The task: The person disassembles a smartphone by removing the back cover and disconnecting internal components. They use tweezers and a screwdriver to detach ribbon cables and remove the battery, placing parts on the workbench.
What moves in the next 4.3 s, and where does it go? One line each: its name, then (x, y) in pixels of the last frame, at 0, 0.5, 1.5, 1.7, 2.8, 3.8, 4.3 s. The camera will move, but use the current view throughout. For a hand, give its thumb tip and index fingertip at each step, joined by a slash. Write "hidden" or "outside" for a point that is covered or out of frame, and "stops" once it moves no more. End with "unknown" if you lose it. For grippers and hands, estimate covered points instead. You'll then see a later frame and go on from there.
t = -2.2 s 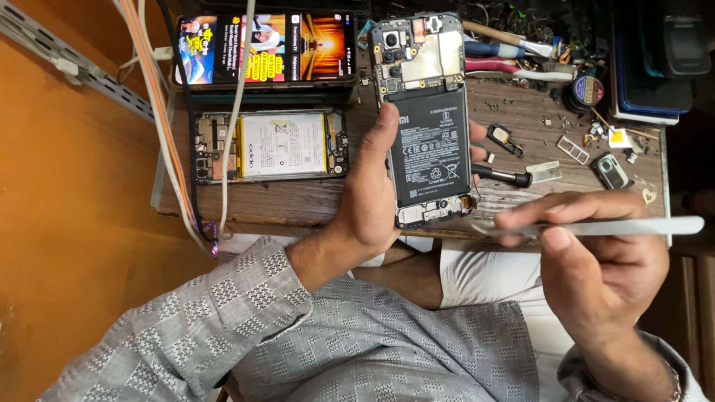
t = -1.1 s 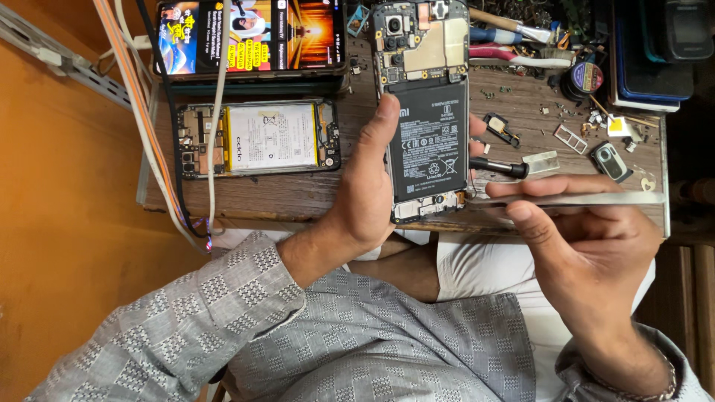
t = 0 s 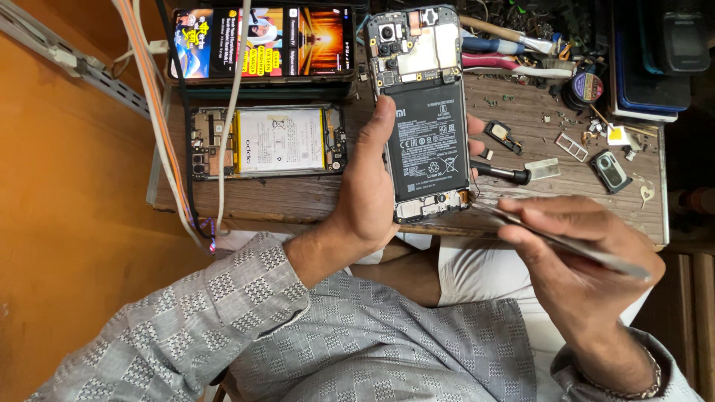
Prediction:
opened Xiaomi smartphone with black battery: (421, 114) (422, 113) (418, 113) (429, 114) (420, 111) (417, 111) (458, 129)
metal tweezers: (561, 240) (561, 237) (552, 242) (546, 249) (557, 225) (572, 218) (565, 189)
left hand: (378, 99)/(457, 100) (381, 98)/(458, 102) (377, 94)/(455, 99) (389, 103)/(465, 112) (378, 94)/(455, 97) (376, 100)/(443, 85) (442, 134)/(468, 91)
right hand: (511, 222)/(530, 209) (513, 223)/(532, 214) (506, 226)/(528, 222) (508, 239)/(522, 230) (516, 216)/(535, 215) (533, 209)/(545, 199) (524, 201)/(531, 168)

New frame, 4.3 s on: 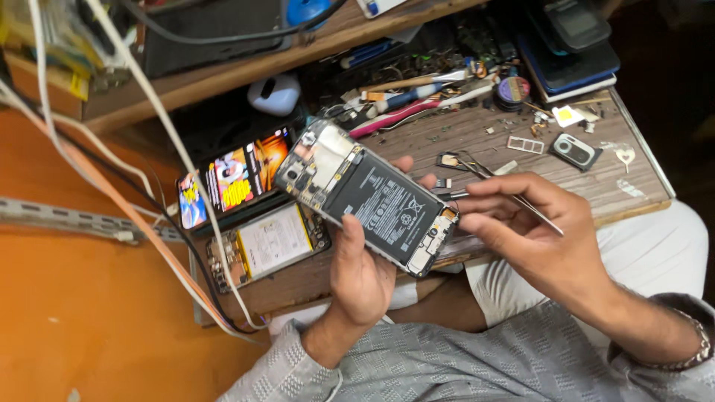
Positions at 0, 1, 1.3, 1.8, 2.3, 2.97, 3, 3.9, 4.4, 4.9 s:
opened Xiaomi smartphone with black battery: (369, 198) (376, 213) (376, 212) (364, 207) (364, 207) (367, 207) (367, 207) (368, 204) stops
metal tweezers: (512, 195) (512, 180) (508, 181) (558, 235) (544, 248) (533, 251) (533, 252) (539, 238) (536, 237) (530, 225)
left hand: (342, 217)/(374, 158) (386, 244)/(371, 169) (388, 242)/(387, 175) (368, 235)/(369, 169) (366, 236)/(370, 168) (370, 238)/(379, 172) (370, 238)/(380, 172) (351, 228)/(376, 170) (354, 224)/(380, 172) (352, 220)/(382, 170)
right hand: (477, 221)/(474, 188) (484, 201)/(480, 182) (480, 204)/(476, 185) (532, 242)/(520, 197) (518, 244)/(513, 214) (511, 245)/(502, 220) (511, 246)/(501, 220) (534, 232)/(500, 216) (528, 230)/(499, 217) (530, 220)/(490, 213)

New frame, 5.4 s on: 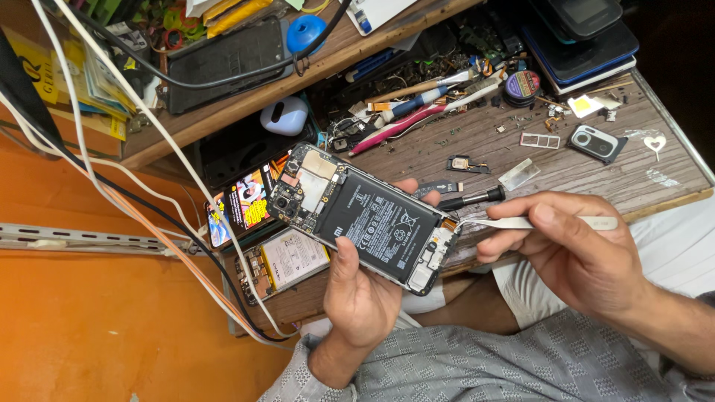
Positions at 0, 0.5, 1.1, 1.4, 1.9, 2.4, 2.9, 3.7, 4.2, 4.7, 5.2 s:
opened Xiaomi smartphone with black battery: (364, 219) (363, 219) (369, 222) (368, 220) (359, 220) (370, 222) (361, 223) (346, 222) (345, 220) (361, 209) (374, 224)
metal tweezers: (538, 223) (545, 249) (579, 232) (560, 201) (544, 225) (556, 207) (545, 197) (493, 196) (476, 233) (433, 251) (433, 251)
left hand: (335, 237)/(376, 182) (334, 233)/(375, 182) (335, 235)/(382, 184) (342, 239)/(381, 184) (353, 258)/(378, 182) (365, 257)/(404, 187) (337, 251)/(391, 190) (322, 243)/(386, 198) (311, 234)/(387, 204) (307, 227)/(395, 194) (311, 236)/(407, 205)
right hand: (548, 209)/(497, 213) (535, 246)/(503, 220) (556, 232)/(532, 203) (544, 213)/(519, 188) (518, 240)/(503, 223) (527, 219)/(519, 198) (533, 210)/(525, 195) (537, 214)/(522, 210) (532, 235)/(526, 235) (504, 208)/(483, 211) (411, 204)/(391, 175)

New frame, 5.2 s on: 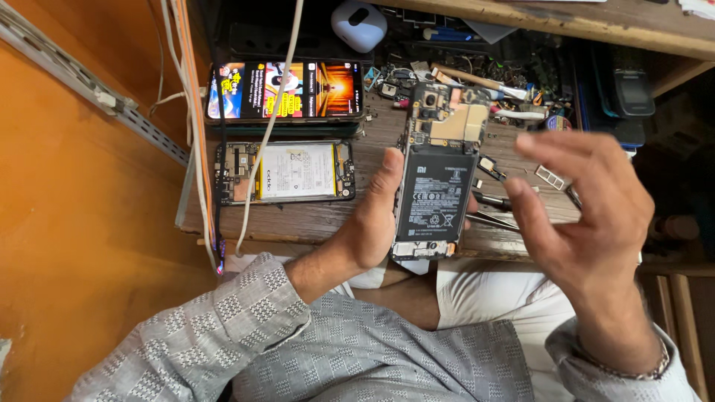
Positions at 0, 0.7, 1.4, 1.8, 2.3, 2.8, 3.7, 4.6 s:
opened Xiaomi smartphone with black battery: (440, 173) (472, 163) (451, 190) (439, 191) (428, 200) stops
left hand: (385, 153)/(464, 172) (356, 145)/(443, 96) (440, 181)/(462, 132) (441, 196)/(450, 136) (438, 190)/(453, 149) (433, 187)/(449, 165) (430, 187)/(446, 174) (431, 188)/(438, 193)
right hand: (501, 169)/(520, 135) (563, 194)/(543, 177) (462, 263)/(491, 238) (451, 261)/(461, 256) (443, 255)/(454, 237) (437, 240)/(455, 237) (446, 245)/(443, 242) (449, 239)/(446, 227)

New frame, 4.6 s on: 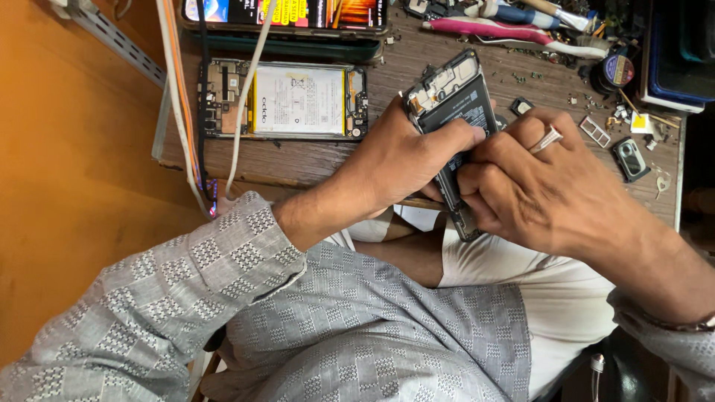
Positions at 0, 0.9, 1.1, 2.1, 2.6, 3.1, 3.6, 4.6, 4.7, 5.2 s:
left hand: (471, 131)/(475, 139) (473, 130)/(495, 106) (472, 130)/(494, 108) (471, 125)/(496, 99) (474, 124)/(495, 95) (478, 129)/(501, 100) (475, 125)/(497, 98) (454, 173)/(511, 93) (447, 173)/(512, 92) (438, 154)/(502, 84)
right hand: (477, 193)/(478, 179) (485, 196)/(492, 189) (492, 199)/(505, 173) (479, 205)/(493, 208) (472, 221)/(495, 202) (503, 195)/(490, 211) (501, 188)/(499, 204) (533, 183)/(546, 185) (538, 182)/(549, 182) (580, 175)/(588, 170)

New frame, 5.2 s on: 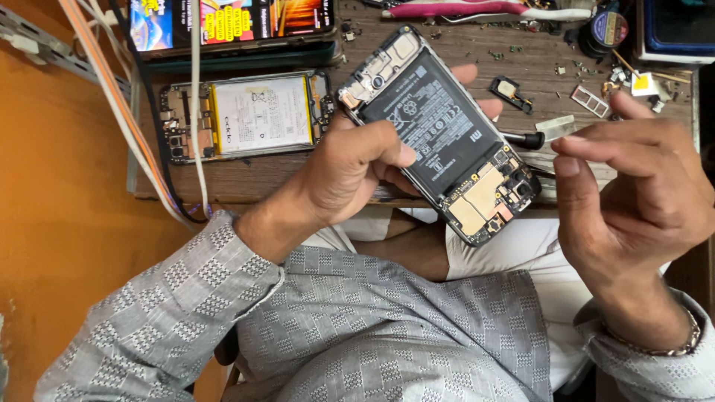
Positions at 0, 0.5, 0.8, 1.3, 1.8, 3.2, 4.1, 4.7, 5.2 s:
left hand: (397, 155)/(461, 70) (393, 154)/(457, 74) (395, 158)/(461, 74) (397, 165)/(461, 83) (410, 165)/(468, 90) (406, 164)/(466, 87) (407, 167)/(467, 86) (404, 164)/(463, 95) (403, 173)/(467, 88)
right hand: (563, 154)/(572, 148) (558, 155)/(567, 147) (550, 159)/(562, 150) (451, 214)/(458, 199) (453, 202)/(474, 206) (456, 217)/(473, 216) (469, 197)/(475, 204) (458, 187)/(468, 193) (450, 188)/(465, 181)

